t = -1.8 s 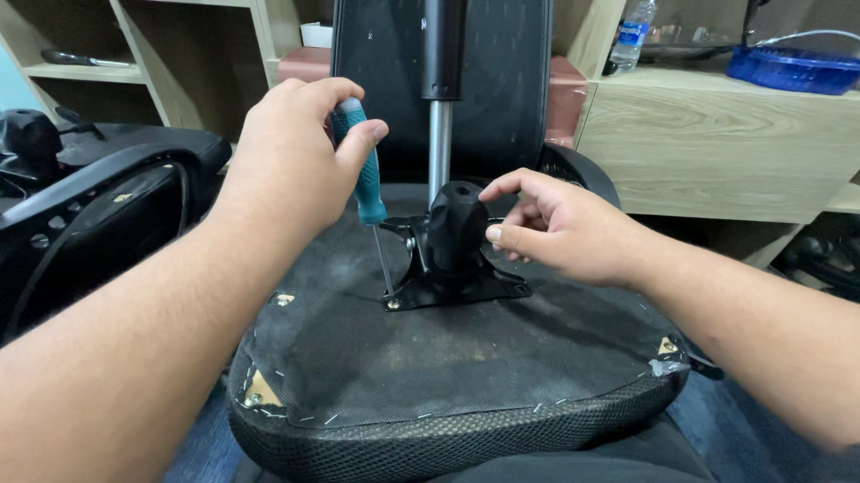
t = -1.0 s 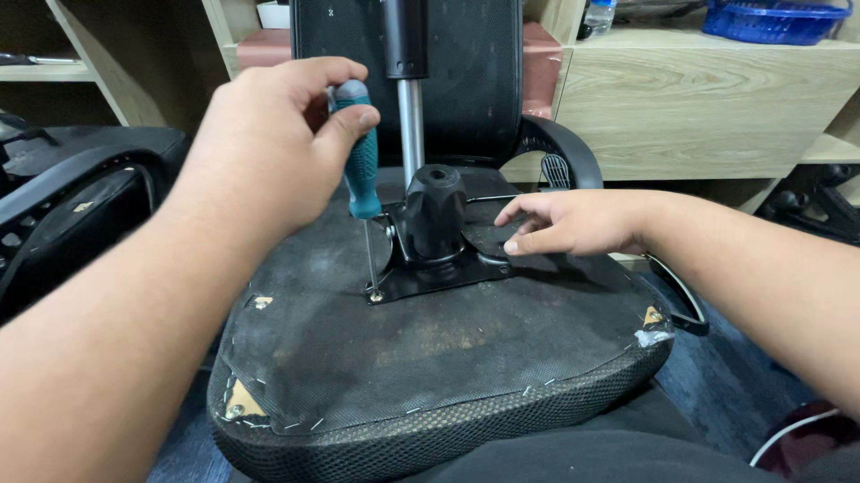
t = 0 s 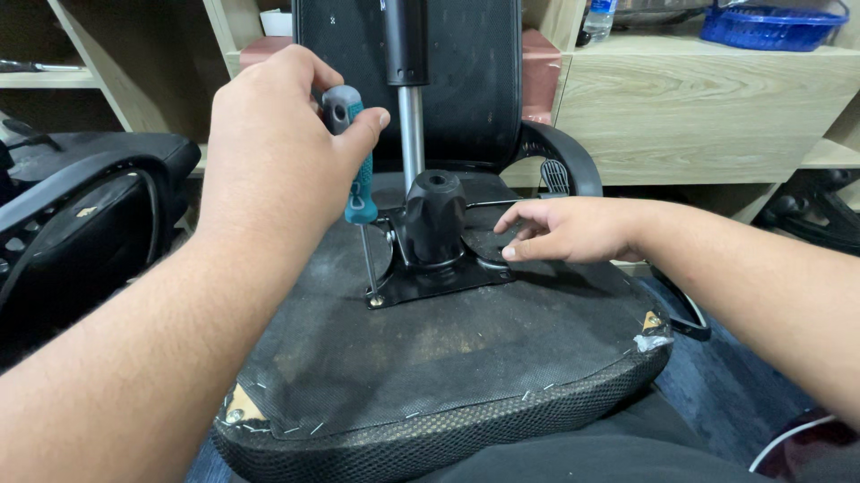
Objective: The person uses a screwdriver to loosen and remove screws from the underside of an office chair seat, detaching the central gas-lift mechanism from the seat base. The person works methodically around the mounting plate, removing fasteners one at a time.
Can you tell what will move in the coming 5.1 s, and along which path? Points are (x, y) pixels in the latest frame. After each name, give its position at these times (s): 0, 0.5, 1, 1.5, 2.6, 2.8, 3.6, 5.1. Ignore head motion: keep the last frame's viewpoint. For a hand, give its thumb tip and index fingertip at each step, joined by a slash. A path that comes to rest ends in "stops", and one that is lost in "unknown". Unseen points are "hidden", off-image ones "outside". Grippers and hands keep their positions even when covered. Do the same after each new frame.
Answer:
teal and gray screwdriver: (359, 197) (348, 210) (369, 196) (355, 214) (347, 213) (361, 197) (360, 194) (347, 194)
left hand: (378, 118)/(333, 98) (366, 121)/(355, 105) (366, 78)/(369, 57) (382, 141)/(359, 129) (378, 127)/(350, 119) (338, 71)/(377, 90) (346, 78)/(388, 99) (331, 74)/(353, 111)
right hand: (503, 258)/(499, 237) (500, 263)/(495, 242) (501, 266)/(495, 244) (499, 267)/(494, 247) (497, 271)/(493, 250) (499, 266)/(491, 251) (492, 266)/(479, 256) (491, 253)/(482, 249)

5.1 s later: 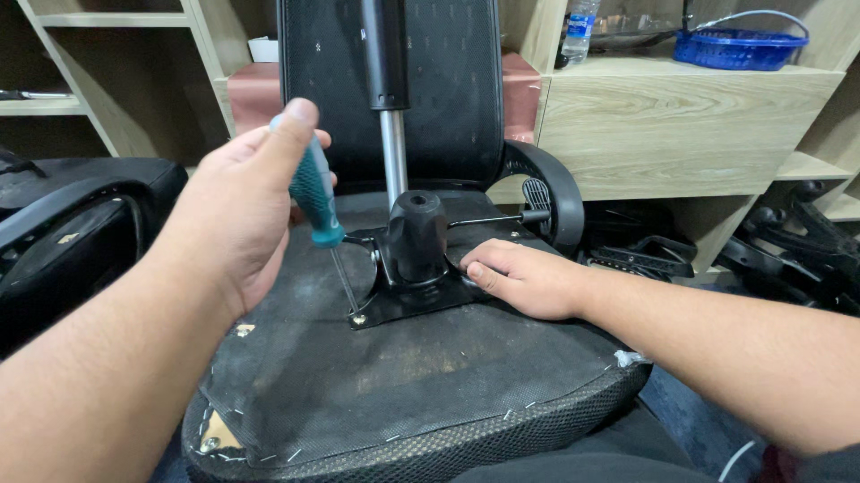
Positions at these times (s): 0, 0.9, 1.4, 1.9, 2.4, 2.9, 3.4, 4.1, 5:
teal and gray screwdriver: (324, 221) (316, 231) (333, 224) (328, 226) (317, 234) (337, 221) (325, 224) (317, 221) (347, 226)
left hand: (304, 109)/(329, 141) (331, 146)/(329, 154) (304, 109)/(347, 128) (309, 111)/(326, 138) (343, 149)/(317, 143) (324, 110)/(346, 127) (269, 93)/(310, 101) (259, 84)/(316, 106) (363, 142)/(357, 129)

